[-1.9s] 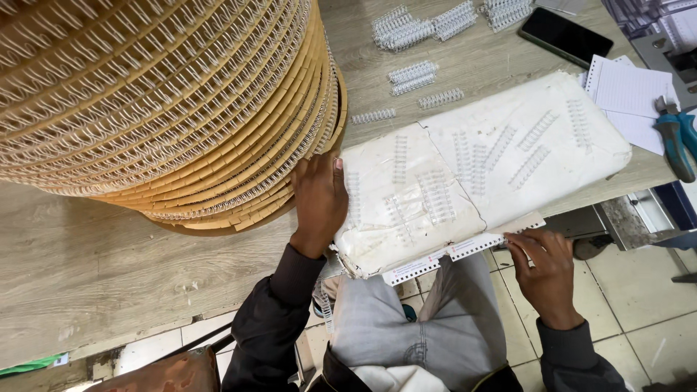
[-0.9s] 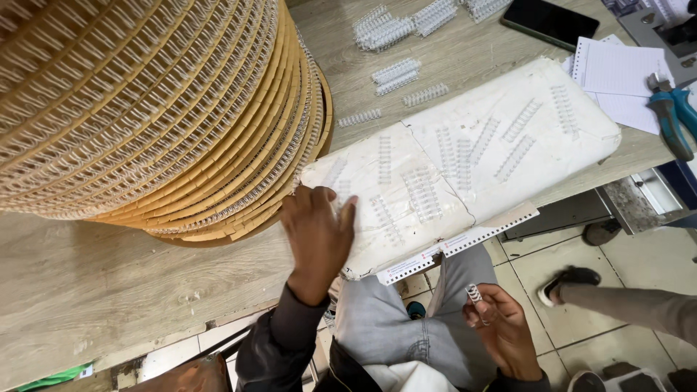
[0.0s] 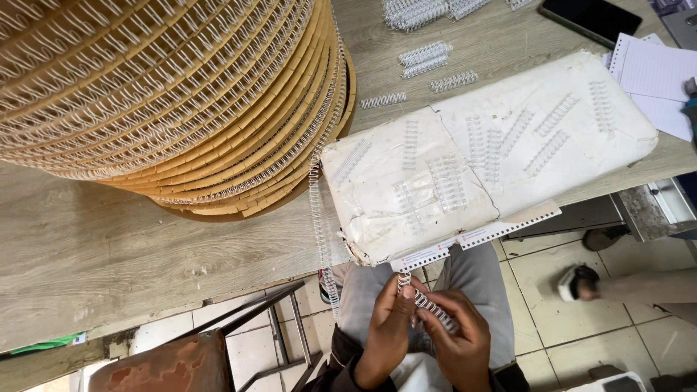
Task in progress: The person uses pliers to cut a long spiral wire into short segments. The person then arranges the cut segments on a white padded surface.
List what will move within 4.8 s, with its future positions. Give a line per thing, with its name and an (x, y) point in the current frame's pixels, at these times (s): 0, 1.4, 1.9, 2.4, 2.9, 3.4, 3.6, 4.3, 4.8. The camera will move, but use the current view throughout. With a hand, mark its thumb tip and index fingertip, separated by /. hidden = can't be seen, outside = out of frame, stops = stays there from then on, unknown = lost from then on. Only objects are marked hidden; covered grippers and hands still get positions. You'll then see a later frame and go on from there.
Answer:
white wire coil segment: (433, 309) (380, 296) (381, 306) (379, 308) (382, 308) (390, 309) (388, 308) (375, 310) (372, 312)
white wire coil segment: (405, 285) (381, 296) (382, 307) (382, 307) (385, 309) hidden hidden hidden hidden
white wire coil segment: (407, 207) (407, 207) (394, 275) (400, 284) (400, 281) (399, 274) (396, 275) (394, 286) (390, 288)
white wire coil segment: (441, 185) (441, 185) (441, 185) (441, 185) (441, 185) (441, 185) (441, 185) (417, 211) (409, 210)
white wire coil segment: (454, 181) (454, 181) (454, 181) (460, 182) (425, 254) (399, 274) (396, 275) (394, 286) (391, 288)
left hand: (408, 288)/(422, 290) (376, 285)/(391, 272) (365, 285)/(378, 265) (365, 288)/(383, 262) (369, 290)/(385, 263) (379, 295)/(387, 264) (379, 292)/(386, 262) (363, 293)/(379, 262) (359, 293)/(376, 263)
right hand: (424, 312)/(427, 297) (406, 230)/(414, 213) (402, 290)/(403, 274) (454, 183)/(464, 175) (431, 254)/(437, 236) (403, 288)/(407, 272) (405, 285)/(407, 267) (417, 215)/(414, 196) (402, 155)/(423, 150)

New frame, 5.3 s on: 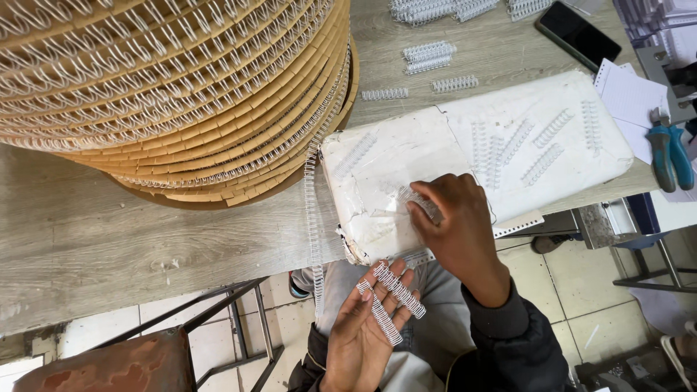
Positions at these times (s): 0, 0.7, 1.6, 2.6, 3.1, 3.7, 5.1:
white wire coil segment: (494, 161) (499, 160) (475, 175) (495, 182) (489, 174) (488, 182) (513, 173)
right hand: (412, 205)/(414, 188) (475, 173)/(488, 158) (463, 171)/(467, 162) (484, 171)/(493, 161) (480, 166)/(487, 155) (482, 172)/(484, 149) (499, 170)/(508, 151)

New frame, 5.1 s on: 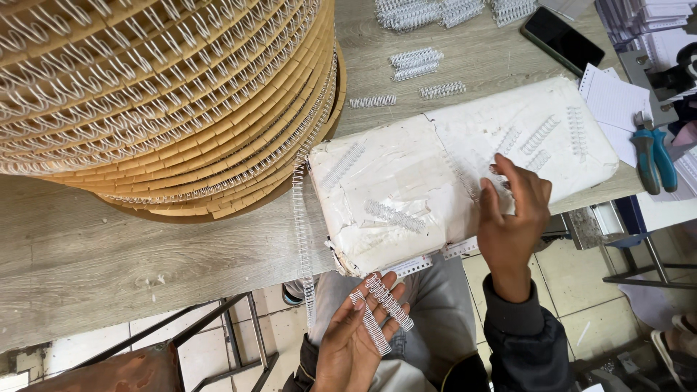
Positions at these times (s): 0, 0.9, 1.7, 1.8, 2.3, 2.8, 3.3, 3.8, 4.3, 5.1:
white wire coil segment: (457, 179) (457, 179) (457, 179) (457, 179) (457, 179) (457, 179) (443, 167) (432, 182) (431, 193) (431, 193)
white wire coil segment: (498, 184) (433, 212) (480, 181) (473, 175) (463, 176) (465, 183) (452, 176) (441, 187) (432, 192) (432, 192)
white wire coil segment: (536, 163) (536, 163) (536, 163) (536, 163) (536, 163) (536, 163) (536, 163) (536, 163) (536, 163) (495, 154)
right hand: (484, 180)/(492, 161) (445, 224)/(442, 209) (462, 175)/(473, 164) (456, 174)/(466, 164) (457, 178)/(462, 162) (458, 178)/(462, 166) (445, 178)/(456, 160) (432, 188)/(435, 174) (468, 181)/(479, 167) (476, 142)/(490, 152)

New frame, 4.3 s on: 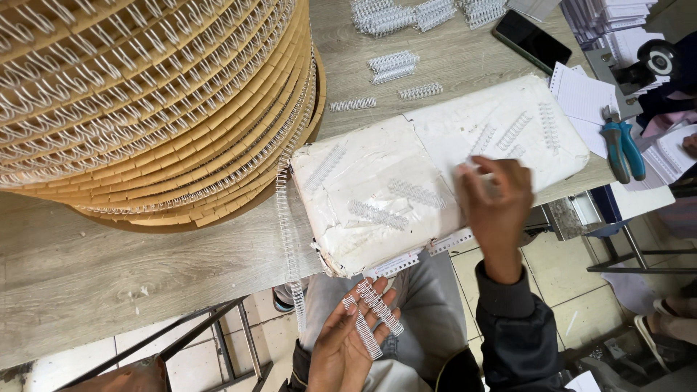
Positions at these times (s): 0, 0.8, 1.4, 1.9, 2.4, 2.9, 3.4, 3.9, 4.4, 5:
white wire coil segment: (481, 143) (481, 143) (481, 143) (481, 143) (481, 143) (481, 143) (481, 143) (456, 161) stops
white wire coil segment: (515, 154) (474, 152) (476, 166) (487, 173) (482, 178) (474, 174) (465, 172) stops
right hand: (450, 180)/(460, 165) (457, 141)/(470, 150) (459, 155)/(473, 157) (474, 168)/(488, 172) (467, 175)/(478, 178) (459, 174)/(475, 174) (462, 174)/(461, 161) (455, 174)/(458, 158) (456, 172)/(463, 161) (462, 169)/(461, 153)

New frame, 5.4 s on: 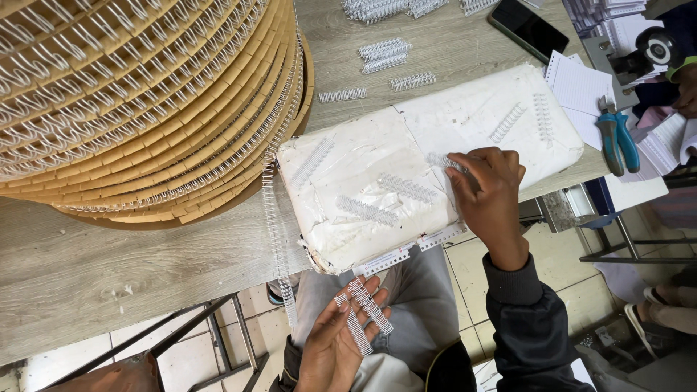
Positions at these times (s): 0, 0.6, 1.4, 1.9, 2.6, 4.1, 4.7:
white wire coil segment: (370, 307) (370, 306) (371, 310) (367, 313) (370, 309) (363, 329) hidden
white wire coil segment: (367, 211) (367, 211) (367, 211) (367, 211) (367, 211) (367, 211) (352, 325)
white wire coil segment: (367, 210) (367, 210) (367, 210) (367, 210) (367, 210) (367, 210) (352, 325)
white wire coil segment: (445, 162) (448, 168) (457, 171) stops
white wire coil segment: (506, 122) (506, 122) (510, 124) (489, 155) (487, 150) hidden hidden
white wire coil segment: (542, 118) (542, 118) (542, 118) (547, 109) (491, 154) hidden hidden
left hand: (346, 305)/(361, 279) (346, 305)/(362, 280) (347, 309)/(363, 282) (342, 312)/(359, 285) (344, 309)/(361, 283) (352, 299)/(359, 292) (327, 302)/(345, 290)
right hand: (452, 169)/(451, 157) (449, 178)/(449, 160) (496, 118)/(520, 116) (540, 111)/(551, 106) (480, 156)/(491, 142) (371, 277)/(375, 264) (354, 329)/(354, 304)

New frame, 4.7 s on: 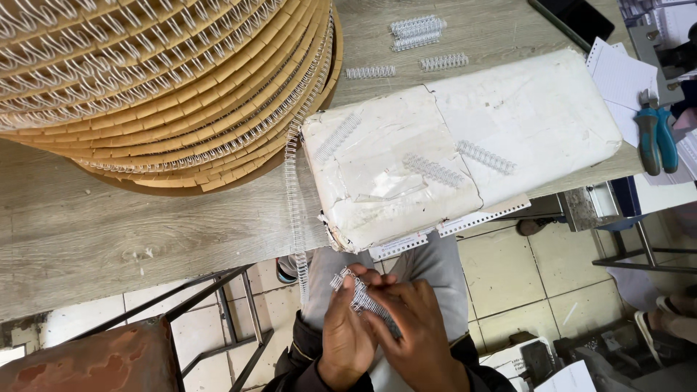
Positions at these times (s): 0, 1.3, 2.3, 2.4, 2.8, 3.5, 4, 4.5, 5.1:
white wire coil segment: (339, 136) (339, 136) (319, 211) (307, 251) (310, 264) (280, 284) (390, 288) (390, 286) (384, 293)
short white wire coil piece: hidden hidden hidden hidden hidden (260, 186) (452, 228) (456, 202) (392, 263)
left hand: (343, 279)/(361, 269) (376, 278)/(367, 283) (301, 267)/(302, 258) (292, 261)/(295, 233) (287, 249)/(282, 237) (246, 275)/(252, 255) (380, 272)/(382, 248) (377, 275)/(387, 239) (377, 274)/(378, 251)
right hand: (369, 306)/(371, 282) (476, 172)/(482, 153) (337, 219)/(329, 198) (319, 258)/(309, 231) (315, 261)/(312, 241) (275, 214)/(268, 194) (442, 227)/(443, 214) (461, 205)/(457, 189) (407, 280)/(411, 274)

